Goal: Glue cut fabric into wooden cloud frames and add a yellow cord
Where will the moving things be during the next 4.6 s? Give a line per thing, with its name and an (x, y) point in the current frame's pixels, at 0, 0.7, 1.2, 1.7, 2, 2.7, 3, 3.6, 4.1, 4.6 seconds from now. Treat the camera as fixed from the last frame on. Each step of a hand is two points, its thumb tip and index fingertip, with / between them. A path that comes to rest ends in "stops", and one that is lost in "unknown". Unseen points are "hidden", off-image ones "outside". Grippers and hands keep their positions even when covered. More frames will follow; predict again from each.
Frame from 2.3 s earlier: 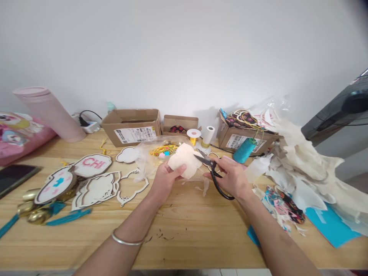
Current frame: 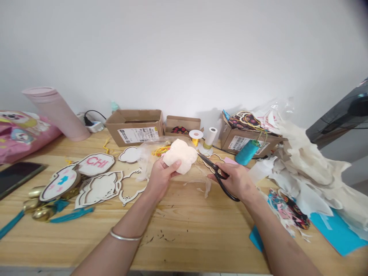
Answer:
cream cloud-shaped fabric piece: (180, 156) (181, 158) (183, 158) (188, 162) (194, 172) (186, 166) (187, 167) stops
black scissors: (217, 173) (217, 173) (223, 169) (224, 168) (224, 173) (221, 171) (215, 174) (215, 174) (216, 176) (226, 171)
left hand: (183, 161)/(181, 151) (183, 162)/(180, 154) (185, 162)/(183, 155) (190, 167)/(187, 158) (196, 172)/(196, 165) (191, 166)/(185, 155) (193, 169)/(188, 159) stops
right hand: (208, 174)/(220, 178) (209, 172)/(218, 175) (212, 166)/(212, 165) (220, 164)/(212, 160) (207, 172)/(208, 167) (207, 171)/(210, 162) (206, 174)/(209, 168) (207, 173)/(211, 168) (207, 175)/(212, 171) (215, 170)/(216, 163)

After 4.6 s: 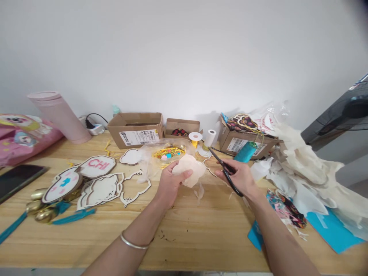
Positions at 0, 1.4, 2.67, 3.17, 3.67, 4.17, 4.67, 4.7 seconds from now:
cream cloud-shaped fabric piece: (189, 170) (182, 166) (193, 172) (192, 170) (150, 164) (155, 167) (159, 172) (158, 172)
black scissors: (225, 172) (213, 168) (245, 195) stops
left hand: (194, 171)/(188, 161) (169, 158)/(179, 156) (181, 151)/(182, 147) (176, 165)/(181, 160) (141, 168)/(142, 162) (147, 168)/(147, 165) (150, 174)/(149, 168) (150, 174)/(149, 169)
right hand: (214, 171)/(216, 164) (215, 171)/(212, 161) (197, 178)/(194, 177) (200, 171)/(196, 174) (163, 201)/(168, 178) (184, 176)/(184, 165) (209, 169)/(207, 163) (209, 166)/(207, 161)

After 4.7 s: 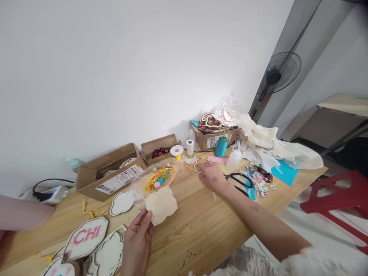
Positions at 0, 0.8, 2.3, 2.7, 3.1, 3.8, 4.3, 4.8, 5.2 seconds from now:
cream cloud-shaped fabric piece: (161, 205) (158, 205) (153, 204) (150, 204) (158, 204) (187, 212) stops
plain thin wooden cloud frame: (201, 166) (183, 191) (188, 182) (188, 182) (188, 182) (216, 196) (193, 220) (231, 209) (203, 216)
left hand: (154, 212)/(149, 207) (149, 213)/(146, 206) (146, 211)/(144, 206) (141, 215)/(139, 207) (151, 215)/(148, 207) (203, 198)/(197, 188) (179, 215)/(182, 214) (152, 240)/(159, 256) (184, 239)/(185, 223)
right hand: (201, 173)/(197, 170) (186, 194)/(183, 190) (196, 247)/(186, 218) (213, 223)/(208, 203) (203, 202)/(195, 199) (226, 186)/(221, 182) (248, 186)/(243, 177) (215, 199)/(218, 205) (191, 204)/(194, 208)

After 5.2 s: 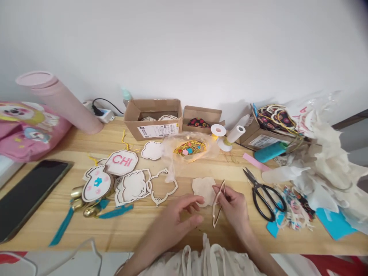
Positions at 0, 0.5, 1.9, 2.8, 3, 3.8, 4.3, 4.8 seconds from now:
plain thin wooden cloud frame: (219, 203) (218, 182) (213, 180) (228, 177) (220, 184) (226, 173) (225, 172) (206, 174)
left hand: (201, 214)/(204, 201) (208, 194)/(204, 169) (201, 161)/(214, 158) (195, 166)/(192, 171) (200, 167)/(202, 165) (218, 183)/(220, 187) (212, 178)/(217, 176) (208, 176)/(211, 158)
right hand: (215, 188)/(212, 191) (226, 178)/(221, 177) (218, 199)/(213, 195) (234, 197)/(229, 198) (241, 189)/(240, 187) (246, 188)/(245, 182) (245, 190)/(243, 186) (249, 194)/(253, 186)

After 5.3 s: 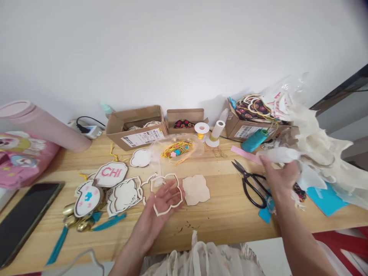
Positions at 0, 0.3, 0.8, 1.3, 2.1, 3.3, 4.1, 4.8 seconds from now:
cream cloud-shaped fabric piece: (196, 189) (196, 189) (196, 189) (196, 189) (204, 188) (208, 183) (204, 190) (204, 190)
plain thin wooden cloud frame: (166, 194) (174, 184) (176, 173) (161, 188) (158, 214) (154, 230) (154, 203) (163, 192)
ornate wooden cloud frame: (151, 190) (151, 190) (151, 190) (151, 190) (151, 190) (151, 190) (190, 194) (196, 191)
white glue bottle: (279, 156) (229, 176) (236, 165) (234, 167) (231, 169) stops
left hand: (154, 188)/(174, 180) (170, 181)/(179, 173) (170, 170)/(180, 164) (148, 186)/(166, 177) (142, 213)/(168, 200) (134, 237)/(172, 217) (163, 216)/(158, 193) (188, 191)/(190, 193)
right hand: (266, 154)/(275, 151) (234, 174)/(221, 170) (236, 166)/(228, 160) unknown

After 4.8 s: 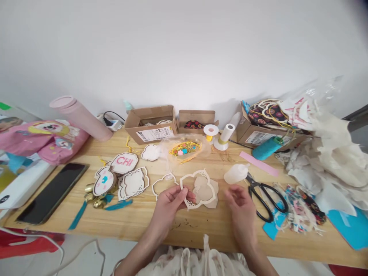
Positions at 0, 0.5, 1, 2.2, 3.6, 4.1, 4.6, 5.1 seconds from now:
ornate wooden cloud frame: (197, 190) (195, 183) (206, 191) (210, 189) (209, 188) (210, 189) (209, 188) (207, 186)
white glue bottle: (236, 174) (224, 159) stops
left hand: (189, 189)/(191, 192) (186, 185)/(189, 185) (197, 194)/(200, 192) (198, 196)/(202, 183) (197, 191)/(201, 181) (197, 190)/(202, 180) (196, 191)/(198, 182) (195, 189)/(197, 181)
right hand: (225, 190)/(232, 187) (219, 167)/(224, 159) (216, 186)/(213, 185) (220, 184)/(215, 181) (216, 199)/(216, 182) (221, 200)/(220, 184) (219, 192)/(218, 180) (218, 190)/(218, 178)

